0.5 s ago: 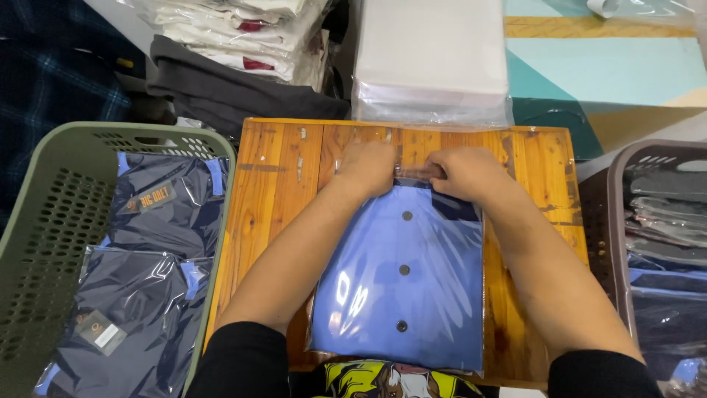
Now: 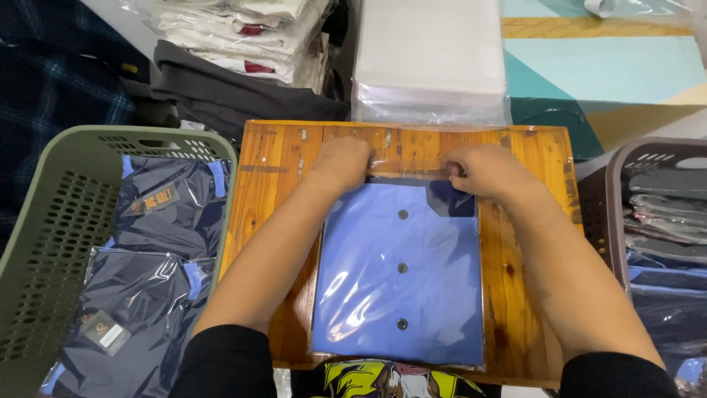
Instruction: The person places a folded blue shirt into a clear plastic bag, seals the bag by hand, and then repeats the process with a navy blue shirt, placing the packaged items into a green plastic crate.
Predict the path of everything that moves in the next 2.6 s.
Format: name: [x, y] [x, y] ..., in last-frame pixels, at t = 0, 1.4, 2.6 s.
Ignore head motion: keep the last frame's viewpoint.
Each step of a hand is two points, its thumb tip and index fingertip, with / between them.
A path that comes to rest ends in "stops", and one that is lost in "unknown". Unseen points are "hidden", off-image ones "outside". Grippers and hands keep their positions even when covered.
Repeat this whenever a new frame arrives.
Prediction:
left hand: [357, 168]/[365, 166] [338, 168]/[342, 165] [335, 186]/[343, 179]
right hand: [453, 179]/[449, 170] [472, 180]/[470, 180] [488, 201]/[476, 197]

